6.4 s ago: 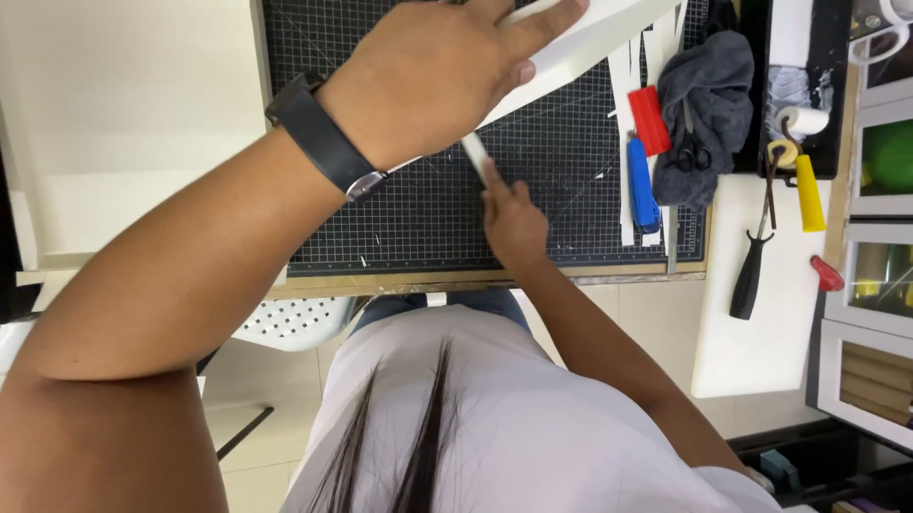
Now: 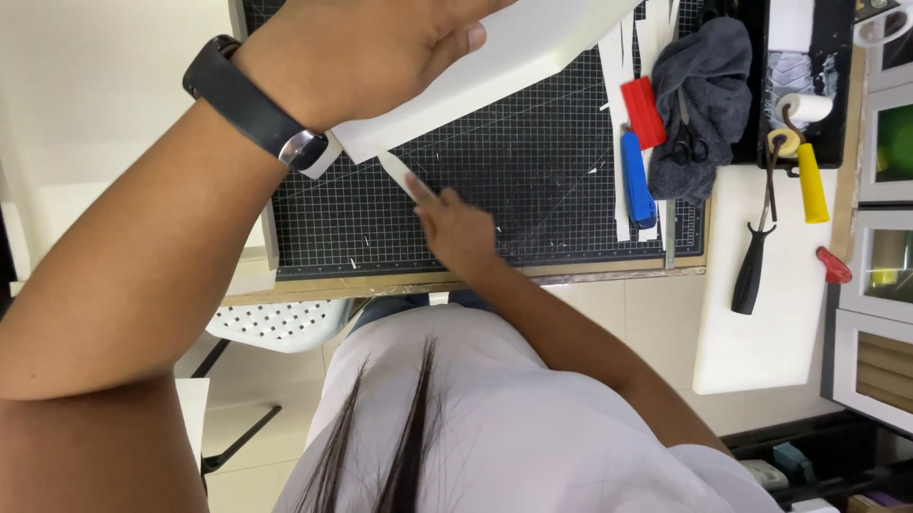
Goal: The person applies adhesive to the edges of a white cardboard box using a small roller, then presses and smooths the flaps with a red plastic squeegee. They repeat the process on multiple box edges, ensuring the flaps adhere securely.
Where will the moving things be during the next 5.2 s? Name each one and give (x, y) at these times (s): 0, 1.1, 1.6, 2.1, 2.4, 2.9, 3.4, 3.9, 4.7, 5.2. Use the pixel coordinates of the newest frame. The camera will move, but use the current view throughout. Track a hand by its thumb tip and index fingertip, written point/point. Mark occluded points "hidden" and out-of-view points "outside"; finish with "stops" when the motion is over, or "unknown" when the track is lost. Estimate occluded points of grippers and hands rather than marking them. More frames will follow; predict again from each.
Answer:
white cardboard box: hidden (506, 48) (503, 57) (438, 79) (472, 125) (485, 132) (481, 127) (480, 123) (459, 106) (458, 106)
white bone folder: (407, 180) (493, 124) (525, 116) (572, 150) (593, 173) (596, 175) (614, 120) (624, 82) (605, 58) (614, 53)
right hand: (429, 200)/(425, 167) (500, 154)/(505, 125) (518, 141)/(527, 112) (558, 181)/(576, 142) (587, 199)/(596, 174) (588, 201)/(597, 178) (603, 140)/(605, 123) (609, 98)/(607, 83) (607, 103)/(620, 45) (598, 106)/(622, 51)

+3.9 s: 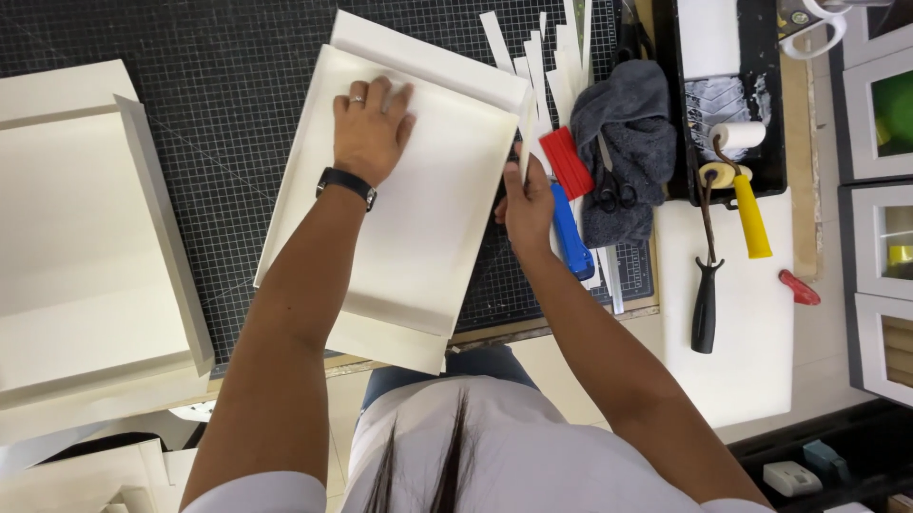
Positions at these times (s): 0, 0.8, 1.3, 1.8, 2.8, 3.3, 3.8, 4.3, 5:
white cardboard box: (399, 192) (371, 184) (370, 183) (371, 183) (347, 174) (345, 141) (341, 141) (351, 167) (356, 173)
white bone folder: (525, 145) (508, 120) (515, 114) (502, 145) (494, 159) (507, 240) (536, 235) (513, 207) (594, 183)
left hand: (409, 114)/(406, 86) (448, 146)/(445, 120) (449, 146)/(447, 120) (448, 147)/(445, 120) (433, 295)/(446, 281) (467, 234)/(479, 222) (472, 232)/(483, 217) (494, 214)/(496, 199) (446, 304)/(451, 256)
right hand: (509, 165)/(512, 145) (521, 160)/(521, 106) (512, 164)/(523, 111) (501, 169)/(518, 126) (493, 207)/(499, 171) (507, 276)/(520, 238) (514, 273)/(541, 238) (503, 249)/(526, 218) (570, 223)/(606, 196)

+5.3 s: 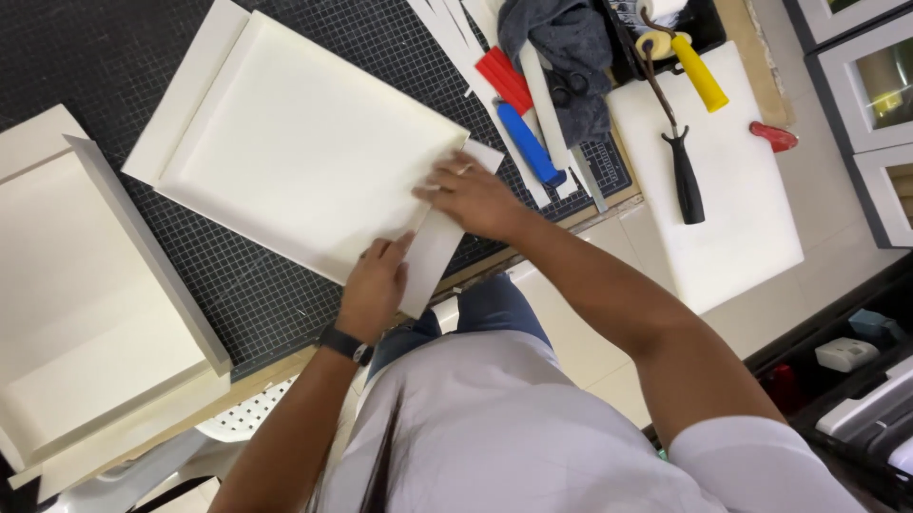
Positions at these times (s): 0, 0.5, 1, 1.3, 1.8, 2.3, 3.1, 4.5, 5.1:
white cardboard box: (311, 150) (367, 268) (592, 414) (681, 412) (783, 305) (824, 285) (799, 284) (749, 297) (756, 302)
yellow-handled glue roller: (682, 48) (682, 48) (682, 48) (682, 48) (682, 48) (682, 48) (694, 13) (779, 53) (877, 246)
left hand: (399, 265)/(409, 232) (374, 431)/(379, 419) outside (677, 489)/(650, 477) (835, 389)/(760, 358) (866, 276)/(782, 291) (824, 265)/(770, 282) (761, 289)/(738, 294) (768, 299)/(746, 299)
right hand: (445, 195)/(417, 187) (468, 310)/(451, 317) (663, 416)/(636, 406) (733, 406)/(710, 401) (807, 302)/(795, 300) (797, 129)/(786, 117) (742, 7)/(708, 0) (839, 68)/(815, 51) (912, 244)/(896, 252)

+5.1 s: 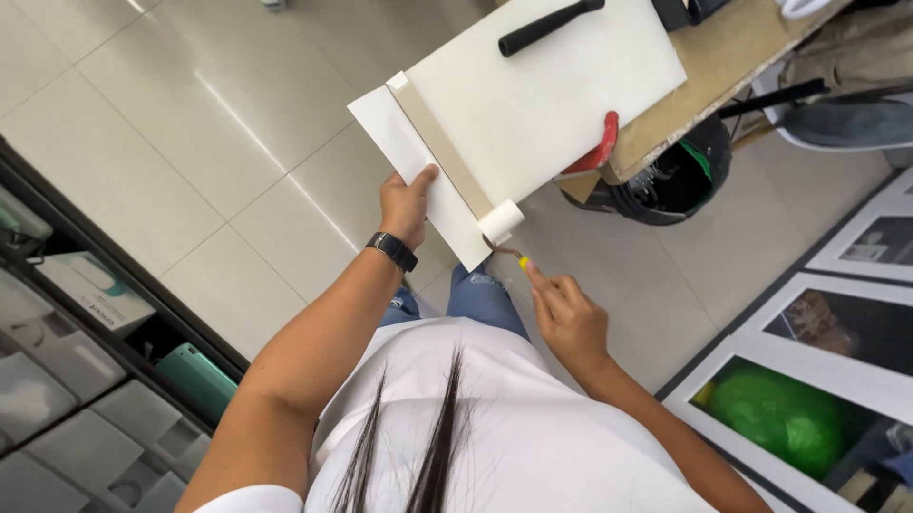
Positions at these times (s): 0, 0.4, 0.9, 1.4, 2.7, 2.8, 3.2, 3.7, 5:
yellow-handled glue roller: (525, 264) (524, 271) (518, 260) (526, 274) (464, 182) (434, 140) (422, 123) (423, 120) (489, 222)
right hand: (537, 290)/(526, 265) (533, 298)/(525, 270) (532, 296)/(523, 267) (537, 302)/(528, 274) (473, 207)/(463, 177) (447, 173)/(438, 139) (437, 157)/(427, 123) (438, 151)/(427, 117) (499, 253)/(489, 223)

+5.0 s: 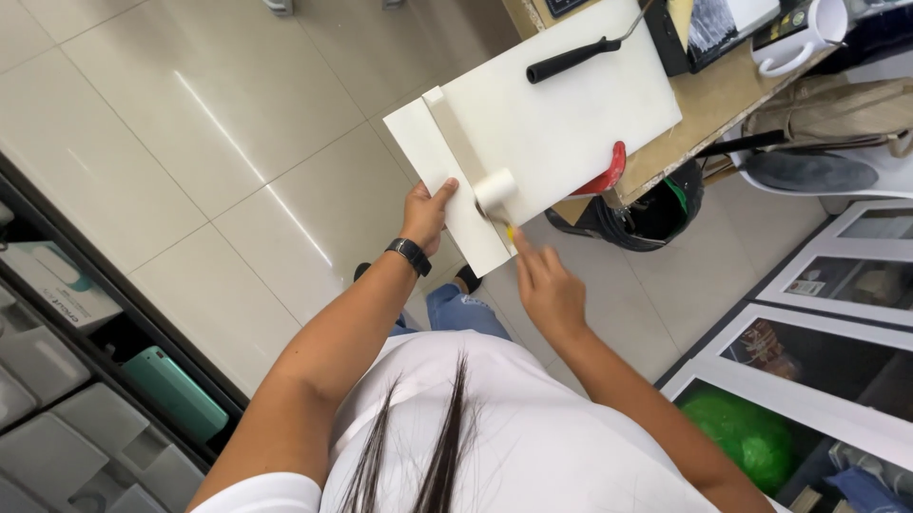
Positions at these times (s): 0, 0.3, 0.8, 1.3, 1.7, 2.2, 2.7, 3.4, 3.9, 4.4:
white cardboard box: (451, 178) (446, 180) (454, 173) (466, 171) (487, 158) (442, 110) (429, 104) (488, 197) (483, 191) (495, 182)
yellow-handled glue roller: (511, 232) (493, 205) (620, 213) (697, 52) (690, 57) (690, 57) (690, 57) hidden hidden hidden
red plastic squeegee: hidden hidden hidden hidden outside outside outside (436, 185) (451, 202) (463, 198)
left hand: (455, 176)/(453, 178) (455, 176)/(452, 177) (457, 173)/(451, 174) (490, 180)/(463, 185) (503, 204)/(497, 199) (458, 161)/(480, 160) (452, 158)/(475, 161) (476, 187)/(486, 179) (476, 184)/(483, 179) (478, 169)/(510, 166)
right hand: (522, 261)/(514, 233) (508, 237)/(502, 208) (619, 243)/(632, 220) (701, 62)/(711, 49) outside outside unknown

